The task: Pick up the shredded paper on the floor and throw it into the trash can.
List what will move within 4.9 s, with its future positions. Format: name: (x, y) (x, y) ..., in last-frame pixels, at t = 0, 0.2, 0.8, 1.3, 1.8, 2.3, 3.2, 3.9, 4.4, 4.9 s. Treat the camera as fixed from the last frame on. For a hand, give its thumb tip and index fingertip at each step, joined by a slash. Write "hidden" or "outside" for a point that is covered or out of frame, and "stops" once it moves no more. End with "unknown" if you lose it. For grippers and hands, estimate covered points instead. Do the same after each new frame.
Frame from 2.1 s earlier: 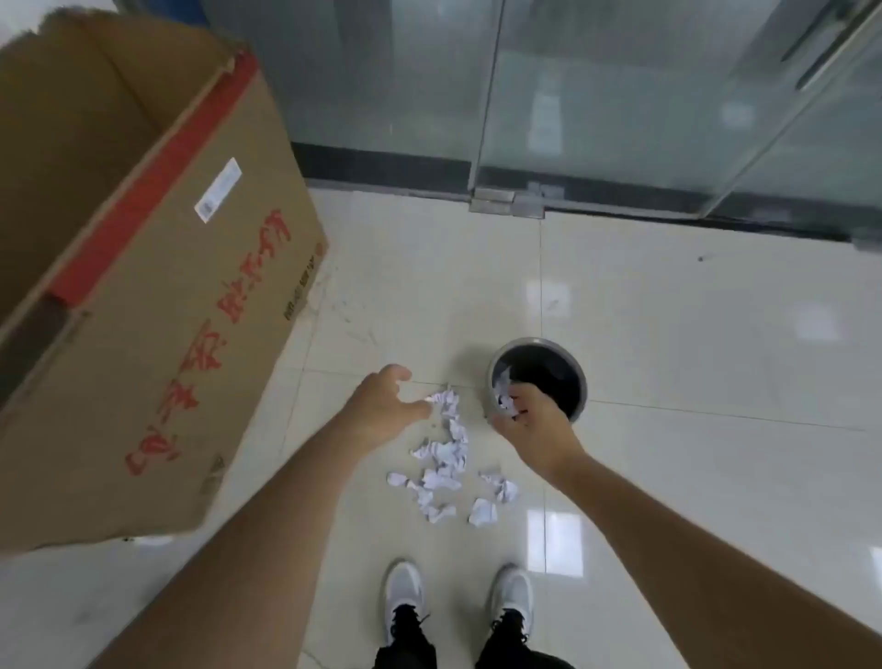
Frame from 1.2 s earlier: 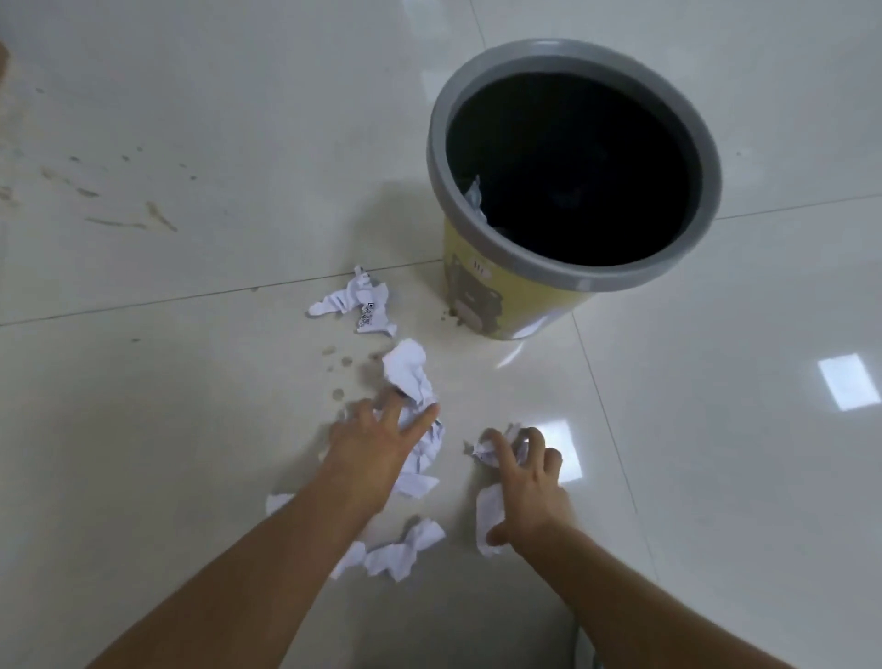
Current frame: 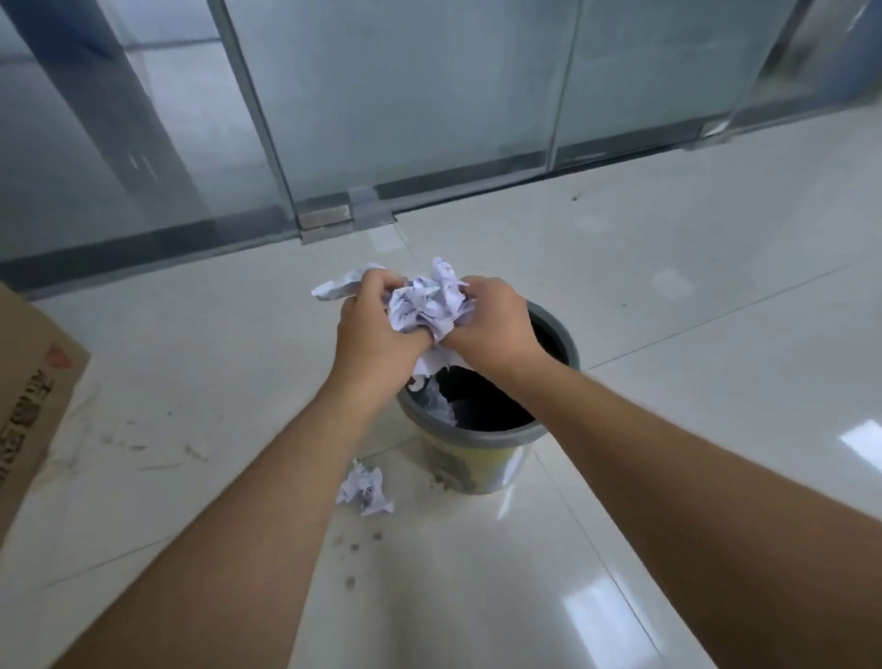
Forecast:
yellow trash can with gray rim: (482, 411) (482, 411) (482, 411) (482, 411) (482, 411) (482, 411) (482, 411) (482, 411) (482, 411) (485, 384)
larger bunch of white paper scraps: (429, 305) (478, 317) (469, 408) (469, 408) (469, 408) (469, 408) (469, 408) (469, 408) hidden hidden
smaller bunch of white paper scraps: (364, 488) (364, 488) (364, 488) (360, 494) (346, 542) outside (390, 338) (478, 350) hidden hidden
left hand: (437, 325)/(411, 293) (487, 330)/(462, 299) (451, 339)/(449, 313) (369, 521)/(358, 467) (349, 549)/(350, 539) outside (395, 373)/(390, 332) (476, 382)/(446, 284) (414, 376)/(390, 356) (410, 382)/(395, 356)
right hand: (428, 319)/(453, 329) (483, 332)/(504, 335) (480, 358)/(492, 304) (383, 667)/(392, 581) outside/(413, 667) outside (403, 363)/(402, 329) (504, 360)/(514, 285) (563, 343)/(579, 303) (567, 368)/(563, 342)

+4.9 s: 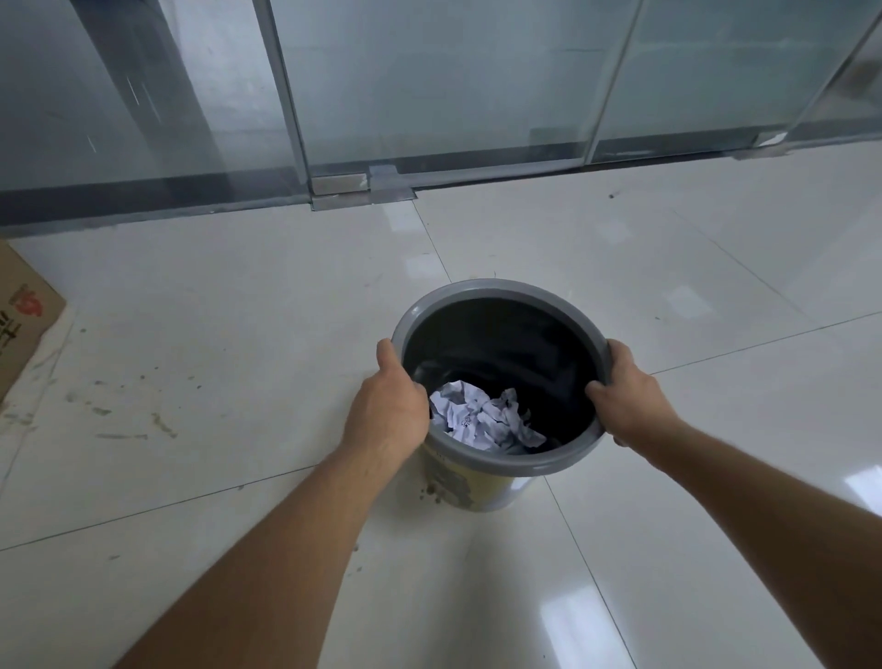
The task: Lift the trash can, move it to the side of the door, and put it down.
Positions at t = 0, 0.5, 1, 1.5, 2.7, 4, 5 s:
yellow trash can with gray rim: (499, 393) outside hidden hidden hidden hidden outside
left hand: (409, 380)/(395, 346) outside unknown
right hand: (600, 387)/(597, 354) outside unknown

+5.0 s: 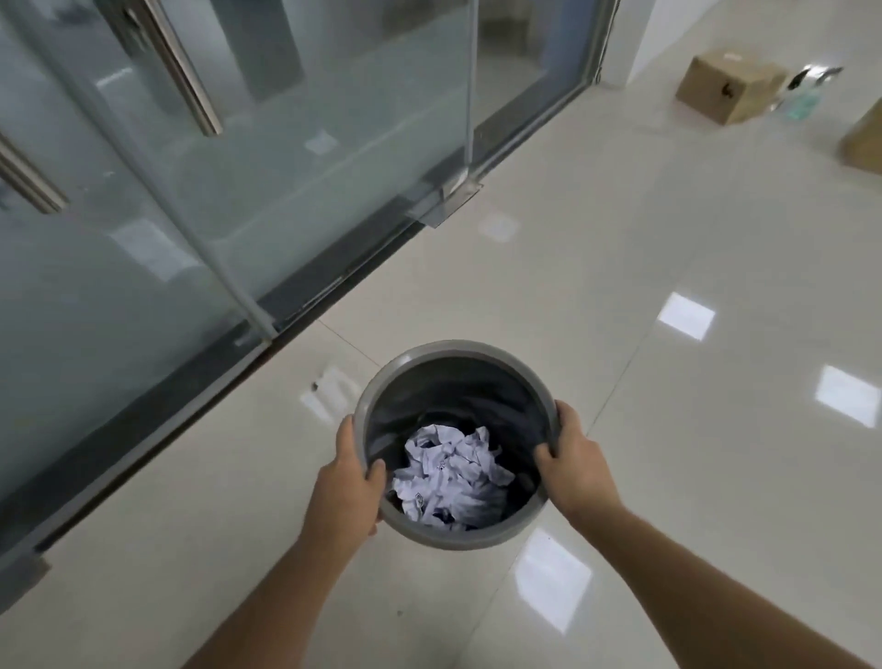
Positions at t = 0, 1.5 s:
yellow trash can with gray rim: (456, 446) (452, 481)
left hand: (378, 459)/(356, 414) (369, 517)/(337, 496)
right hand: (546, 445)/(549, 408) (533, 492)/(555, 455)

